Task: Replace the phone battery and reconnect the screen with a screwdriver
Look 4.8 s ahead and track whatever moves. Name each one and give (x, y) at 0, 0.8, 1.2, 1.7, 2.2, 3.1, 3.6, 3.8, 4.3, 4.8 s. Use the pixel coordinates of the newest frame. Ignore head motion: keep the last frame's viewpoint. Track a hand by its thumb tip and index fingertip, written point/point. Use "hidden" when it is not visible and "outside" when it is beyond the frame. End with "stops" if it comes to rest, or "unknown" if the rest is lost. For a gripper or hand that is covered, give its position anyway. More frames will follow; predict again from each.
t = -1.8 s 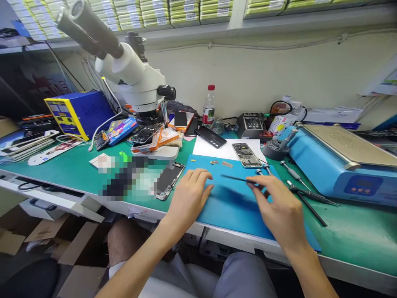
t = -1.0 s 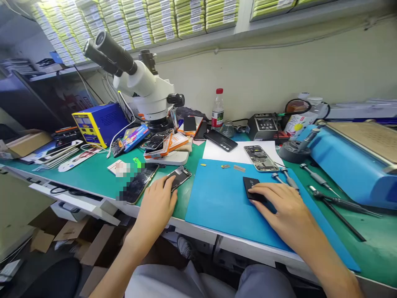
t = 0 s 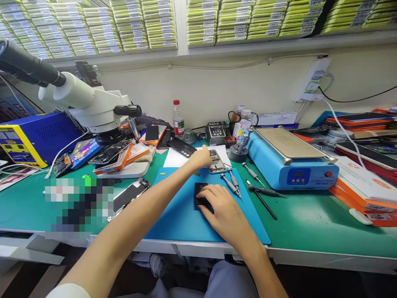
black phone battery: (202, 194) (201, 194) (208, 187) (212, 186) (207, 187) (201, 189) stops
opened phone body: (215, 161) (219, 157) (196, 168) (179, 198) (181, 201) (178, 202) (169, 202) (169, 202) (170, 202) (173, 202)
thin black adhesive strip: hidden hidden (222, 163) (222, 163) (222, 163) (220, 161) (172, 196) (172, 196) (173, 202) (172, 205)
left hand: (212, 160)/(207, 155) (223, 155)/(215, 150) (195, 178)/(191, 163) (169, 211)/(178, 195) (170, 209)/(181, 197) (175, 216)/(177, 184) (164, 199)/(168, 195) (164, 198)/(164, 199) (164, 200)/(161, 205) (164, 202)/(164, 207)
right hand: (202, 203)/(197, 201) (202, 204)/(197, 201) (219, 191)/(211, 187) (223, 184)/(220, 177) (223, 185)/(218, 177) (215, 160)/(219, 155) (173, 200)/(169, 200) (176, 199)/(171, 199) (176, 202)/(174, 204) (175, 204)/(173, 203)

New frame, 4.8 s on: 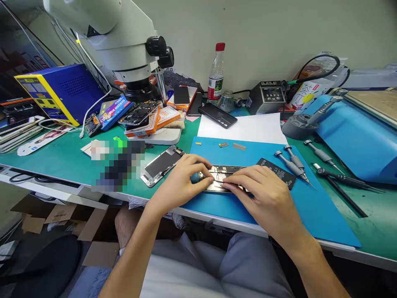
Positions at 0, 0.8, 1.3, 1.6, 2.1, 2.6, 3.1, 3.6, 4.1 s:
left hand: (211, 178)/(211, 183) (217, 193)/(215, 189) (217, 192)/(217, 190) (216, 191)/(218, 191) (213, 189)/(215, 191) (211, 189)/(214, 190) (213, 188)/(214, 190) (208, 191)/(212, 169) (207, 188)/(213, 181)
right hand: (227, 183)/(225, 182) (235, 186)/(220, 186) (245, 186)/(228, 181) (233, 189)/(223, 184) (228, 188)/(221, 187) (228, 191)/(221, 188) (227, 189)/(225, 192) (229, 186)/(227, 193) (240, 195)/(224, 194)

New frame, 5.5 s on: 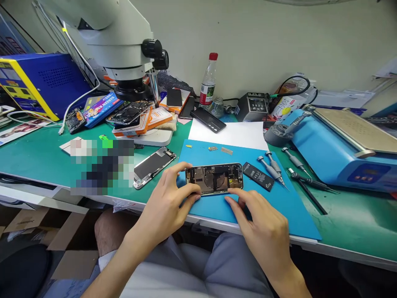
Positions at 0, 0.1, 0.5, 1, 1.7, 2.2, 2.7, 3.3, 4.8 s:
black phone battery: (258, 176) (258, 176) (258, 176) (258, 176) (258, 176) (258, 176) (256, 175) (221, 182) (214, 184)
left hand: (194, 193)/(199, 191) (193, 192)/(199, 192) (194, 192)/(200, 192) (194, 193)/(200, 193) (195, 191)/(195, 194) (195, 190)/(196, 180) (195, 191)/(195, 176) (207, 199)/(208, 166) (208, 194)/(204, 174)
right hand: (228, 199)/(229, 192) (229, 198)/(228, 190) (229, 196)/(223, 191) (231, 194)/(221, 189) (229, 197)/(224, 196) (247, 192)/(245, 186) (265, 182)/(264, 175) (235, 171)/(228, 163) (216, 192)/(215, 173)

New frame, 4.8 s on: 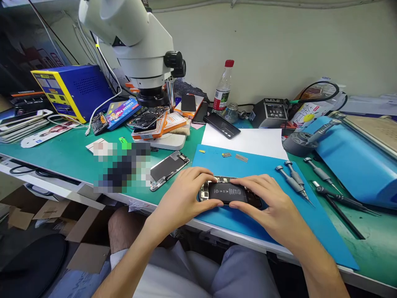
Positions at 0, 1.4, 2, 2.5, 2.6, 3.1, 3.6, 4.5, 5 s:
black phone battery: (228, 193) (227, 194) (228, 195) (226, 194) (226, 194) (225, 194) (225, 194) (223, 194) (220, 193)
left hand: (222, 203)/(218, 182) (216, 194)/(214, 187) (216, 193)/(215, 188) (221, 202)/(220, 199) (221, 202)/(220, 199) (220, 200)/(218, 199) stops
right hand: (231, 202)/(230, 182) (236, 193)/(229, 178) (235, 193)/(230, 191) (233, 194)/(229, 191) (233, 194)/(228, 189) (227, 200)/(224, 193) (226, 198)/(221, 193) (238, 196)/(222, 196) (233, 194)/(224, 193)

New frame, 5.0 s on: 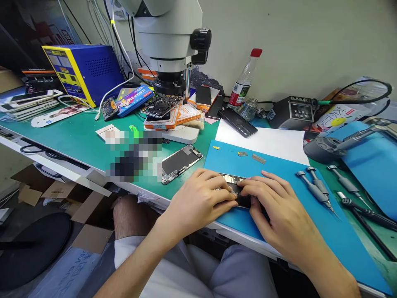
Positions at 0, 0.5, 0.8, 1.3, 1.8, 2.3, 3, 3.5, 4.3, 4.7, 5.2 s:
left hand: (238, 203)/(236, 199) (239, 203)/(236, 200) (239, 203)/(236, 200) (238, 203)/(236, 200) (238, 202)/(236, 201) (239, 202)/(236, 200) (235, 198)/(233, 185) (234, 197)/(230, 184) stops
right hand: (254, 198)/(243, 196) (253, 192)/(242, 192) (251, 191)/(243, 192) (251, 192)/(242, 193) (261, 192)/(250, 190) (254, 191)/(244, 185) (257, 192)/(251, 187) (246, 190)/(242, 185) (254, 190)/(239, 184) (255, 189)/(246, 182) (247, 191)/(245, 186)

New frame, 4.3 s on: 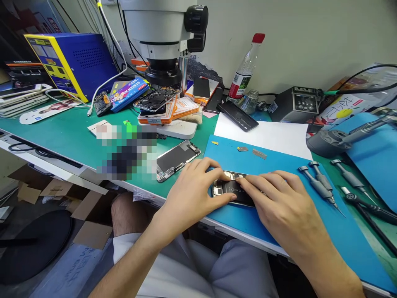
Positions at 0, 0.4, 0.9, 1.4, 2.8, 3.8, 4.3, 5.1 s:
black phone battery: (238, 193) (242, 193) (240, 192) (240, 193) (241, 194) (242, 191) (238, 192) (247, 194)
opened phone body: (239, 190) (242, 190) (241, 189) (241, 189) (243, 191) (243, 189) (242, 190) (247, 190)
right hand: (254, 187)/(238, 181) (256, 186)/(246, 179) (248, 188)/(246, 183) (251, 185)/(244, 177) (246, 175)/(240, 181) (250, 171)/(246, 171) (252, 188)/(244, 182) (266, 191)/(255, 185)

